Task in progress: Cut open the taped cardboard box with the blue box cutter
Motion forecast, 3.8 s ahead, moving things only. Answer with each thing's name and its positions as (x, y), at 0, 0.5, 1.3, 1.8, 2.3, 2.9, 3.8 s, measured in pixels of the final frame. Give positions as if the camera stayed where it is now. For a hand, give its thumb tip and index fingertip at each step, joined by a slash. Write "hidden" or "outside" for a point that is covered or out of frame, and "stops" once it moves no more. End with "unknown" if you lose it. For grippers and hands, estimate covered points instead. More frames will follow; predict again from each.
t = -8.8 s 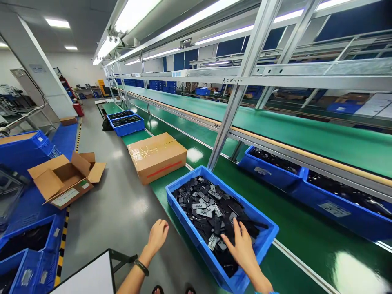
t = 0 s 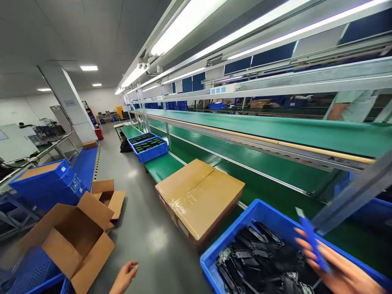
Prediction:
blue box cutter: hidden (218, 173) (191, 198) (164, 232) (172, 227) (182, 221) (164, 200)

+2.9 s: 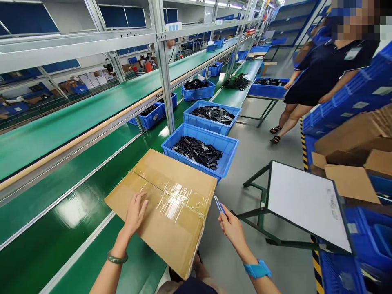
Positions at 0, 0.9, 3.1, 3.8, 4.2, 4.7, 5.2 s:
blue box cutter: (220, 207) (208, 258) (171, 181) (167, 178) (142, 175) (146, 181) (174, 197)
left hand: (146, 200)/(147, 194) (130, 214)/(132, 205) (196, 221)/(188, 213) (195, 233)/(190, 210) (181, 259)/(168, 236) (157, 278)/(149, 259) (163, 223)/(160, 210)
right hand: (221, 212)/(220, 205) (210, 263)/(207, 249) (173, 192)/(174, 185) (171, 192)/(172, 183) (146, 177)/(144, 175) (150, 181)/(149, 182) (181, 195)/(175, 197)

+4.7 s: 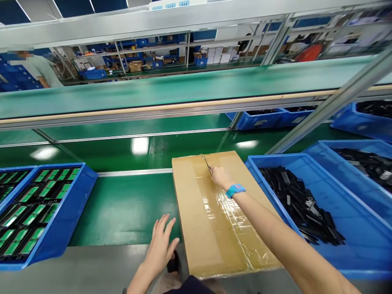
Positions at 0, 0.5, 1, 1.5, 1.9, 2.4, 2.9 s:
blue box cutter: (210, 169) (229, 208) (216, 180) (226, 203) (259, 268) (255, 195) (254, 196)
left hand: (172, 237)/(175, 220) (203, 214)/(208, 203) (184, 224)/(187, 209) (192, 219)/(196, 207) (225, 229)/(224, 221) (235, 244)/(231, 223) (247, 234)/(223, 226)
right hand: (215, 173)/(211, 172) (240, 214)/(229, 209) (221, 185)/(217, 180) (236, 212)/(228, 208) outside/(257, 269) (249, 199)/(248, 198) (247, 199)/(245, 202)

